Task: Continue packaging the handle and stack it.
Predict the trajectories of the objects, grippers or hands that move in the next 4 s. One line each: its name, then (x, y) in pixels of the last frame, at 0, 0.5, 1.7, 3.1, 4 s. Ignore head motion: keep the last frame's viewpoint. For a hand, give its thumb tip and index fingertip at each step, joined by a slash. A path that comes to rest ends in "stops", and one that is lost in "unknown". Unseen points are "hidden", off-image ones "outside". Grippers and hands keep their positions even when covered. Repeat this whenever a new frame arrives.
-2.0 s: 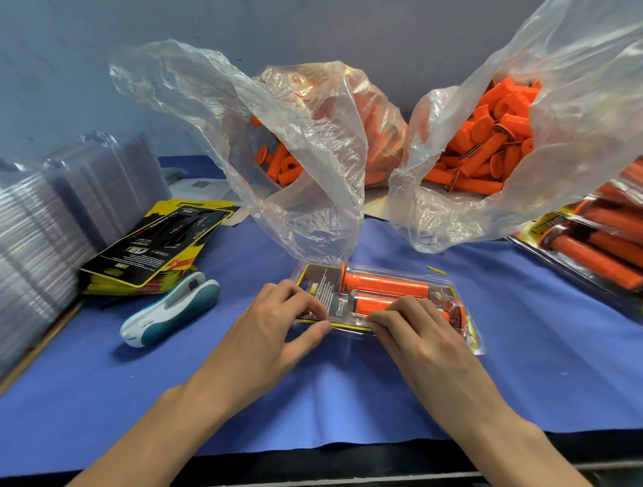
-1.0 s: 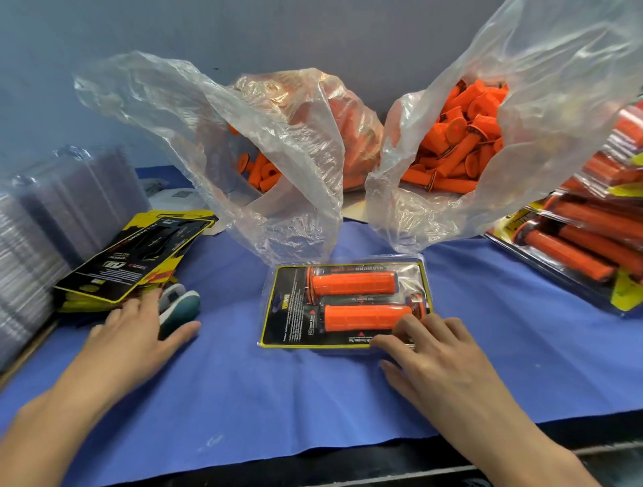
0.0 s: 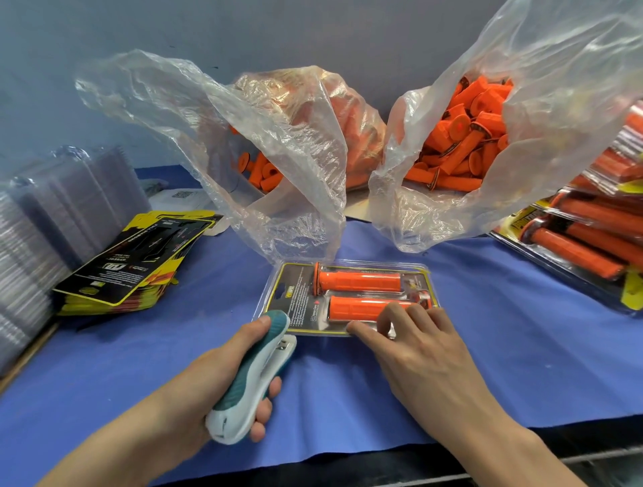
blister pack with two orange grips: (348, 299) (349, 301) (324, 242) outside outside
teal and white stapler: (252, 377) (273, 360) (156, 358) stops
left hand: (293, 326)/(289, 374) (290, 307)/(308, 349) (259, 254)/(277, 253) (614, 208)/(611, 218) outside
right hand: (394, 343)/(361, 325) (393, 346)/(355, 324) (404, 246)/(392, 243) outside outside

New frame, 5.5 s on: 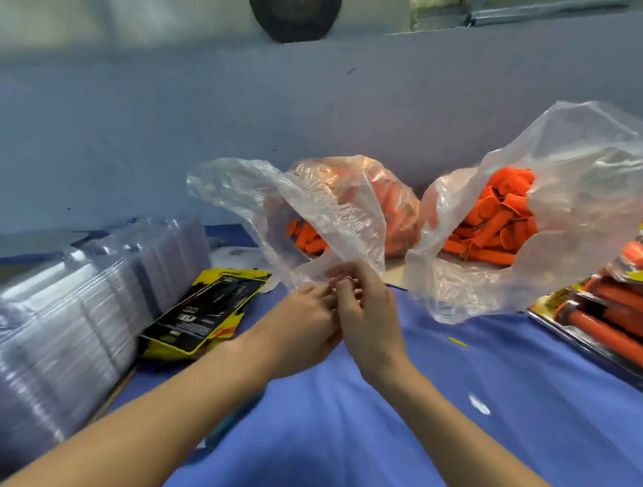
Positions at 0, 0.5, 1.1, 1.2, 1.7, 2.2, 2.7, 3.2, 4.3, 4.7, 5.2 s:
clear plastic clamshell: hidden hidden hidden hidden (77, 259) (77, 256) (73, 255) (74, 255) (52, 258) (54, 258) (28, 261)
black and yellow insert card: (207, 311) (202, 307) (199, 307) (202, 304) (148, 318) stops
left hand: (338, 327)/(353, 311) (217, 330)/(203, 320) (189, 322)/(185, 329) (203, 319)/(191, 328) (87, 284)/(75, 283) (65, 278)/(66, 276) (77, 285)/(62, 275) (62, 279)/(71, 256) (30, 261)/(39, 256) (28, 257)/(41, 255) outside/(10, 252)
right hand: (341, 284)/(325, 276) (287, 307)/(266, 305) (296, 308)/(278, 308) (293, 309)/(274, 309) (215, 307)/(193, 301) (64, 356)/(69, 302) (33, 365)/(26, 297) (46, 361)/(44, 317) (17, 291)/(19, 289) (16, 293)/(17, 290) outside

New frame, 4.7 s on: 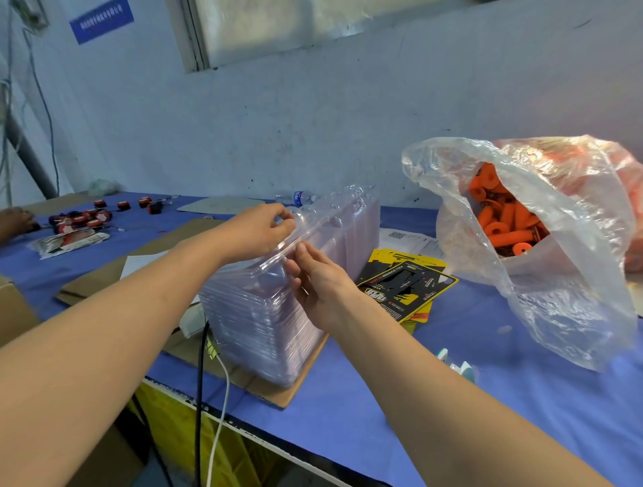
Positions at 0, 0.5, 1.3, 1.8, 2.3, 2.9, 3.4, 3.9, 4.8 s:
clear plastic clamshell: (309, 223) (302, 224) (288, 231) (244, 171) (299, 70) (290, 133) (303, 209) (297, 224) (301, 223)
left hand: (295, 220)/(295, 218) (286, 214)/(286, 214) (262, 268)/(272, 245) (173, 112)/(178, 115) outside (229, 153)/(238, 187) (284, 275)/(273, 256) (289, 286)/(296, 260) (289, 264)/(294, 243)
right hand: (292, 248)/(288, 245) (268, 261)/(264, 269) (274, 257)/(269, 274) (271, 275)/(270, 284) (341, 151)/(332, 181) (284, 139)/(270, 144) (294, 242)/(291, 254) (307, 244)/(294, 260) (281, 258)/(279, 244)

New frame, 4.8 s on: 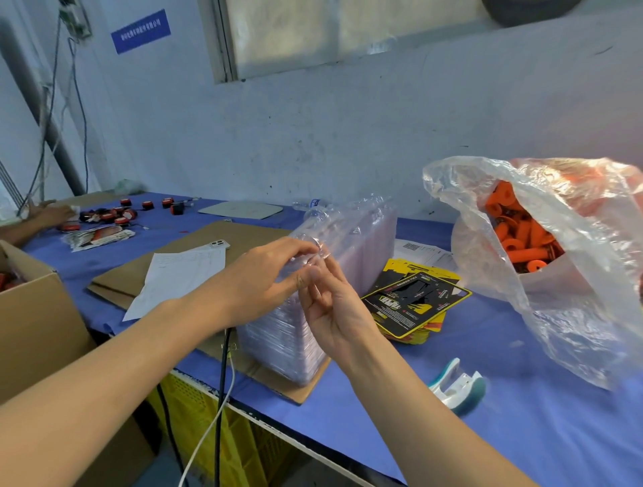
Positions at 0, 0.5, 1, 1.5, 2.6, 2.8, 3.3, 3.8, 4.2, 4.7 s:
clear plastic clamshell: (337, 231) (319, 217) outside outside outside stops
black and yellow insert card: (415, 302) (415, 302) (415, 302) (415, 302) (425, 303) (421, 304) (510, 267) (639, 350) outside (612, 394)
left hand: (318, 268)/(321, 249) (266, 218)/(274, 212) outside (432, 263)/(431, 284) (444, 323)/(429, 316) (434, 321)/(424, 321) (494, 260)/(473, 262) (602, 314)/(591, 319) (574, 329)/(564, 328) (552, 387)/(553, 384)
right hand: (308, 262)/(306, 249) (303, 279)/(309, 266) (412, 194)/(406, 205) outside outside outside outside outside outside outside

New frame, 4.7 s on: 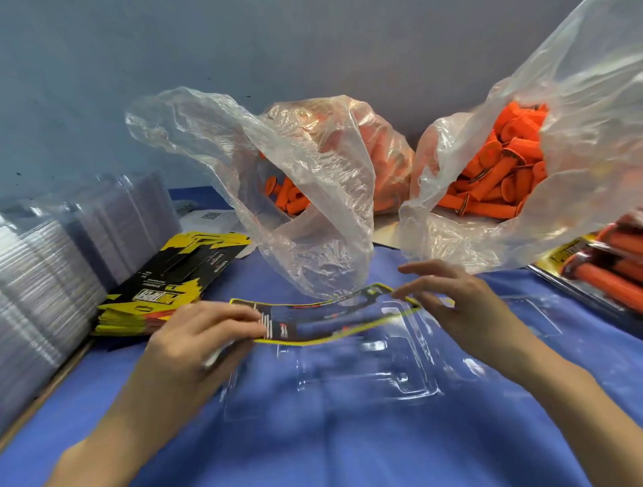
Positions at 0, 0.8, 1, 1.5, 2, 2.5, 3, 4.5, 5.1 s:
black and yellow insert card: (321, 316) (331, 354) (328, 359) (333, 358) (334, 358) (334, 357) (336, 353) (329, 359) (329, 359)
left hand: (255, 335)/(264, 329) (256, 403)/(272, 387) (253, 384)/(267, 369) (266, 379)/(274, 355) (261, 376)/(271, 355) (272, 385)/(278, 350) (322, 391)/(328, 356) (280, 315)/(291, 302) (266, 249)/(276, 242)
right hand: (416, 293)/(393, 300) (411, 323)/(395, 321) (413, 321)/(394, 321) (388, 335)/(371, 315) (388, 336)/(369, 321) (410, 331)/(395, 322) (407, 338)/(386, 323) (415, 312)/(392, 300) (408, 270)/(384, 260)

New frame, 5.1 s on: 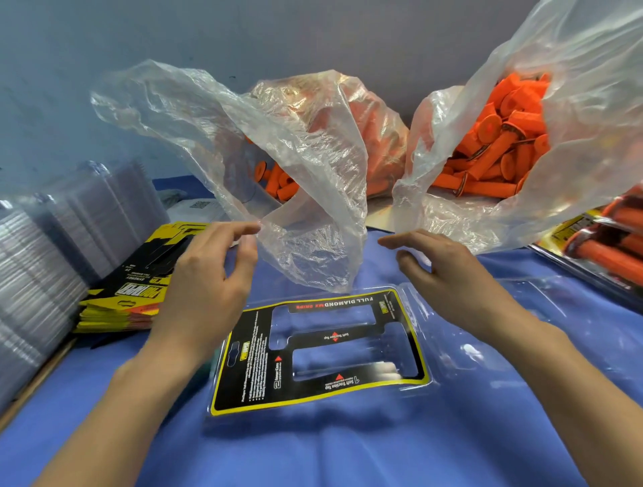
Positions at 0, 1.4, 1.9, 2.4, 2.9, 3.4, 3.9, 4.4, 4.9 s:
orange rubber handle grip: (447, 182) (435, 178) (473, 160) (342, 243) (326, 262) (330, 260) (325, 272) (333, 267) (360, 335)
left hand: (247, 236)/(260, 228) (473, 181)/(463, 184) (473, 155)/(479, 145) (280, 256)/(302, 234) (267, 266)/(285, 255) (289, 245)/(306, 237) (276, 236)/(310, 255) (344, 279)/(351, 240) (359, 351)/(363, 323)
right hand: (402, 254)/(377, 243) (518, 195)/(522, 188) (515, 181)/(509, 180) (416, 240)/(386, 231) (380, 252)/(363, 244) (361, 277)/(342, 260) (333, 264)/(319, 206) (360, 243)/(355, 219) (403, 299)/(384, 279)

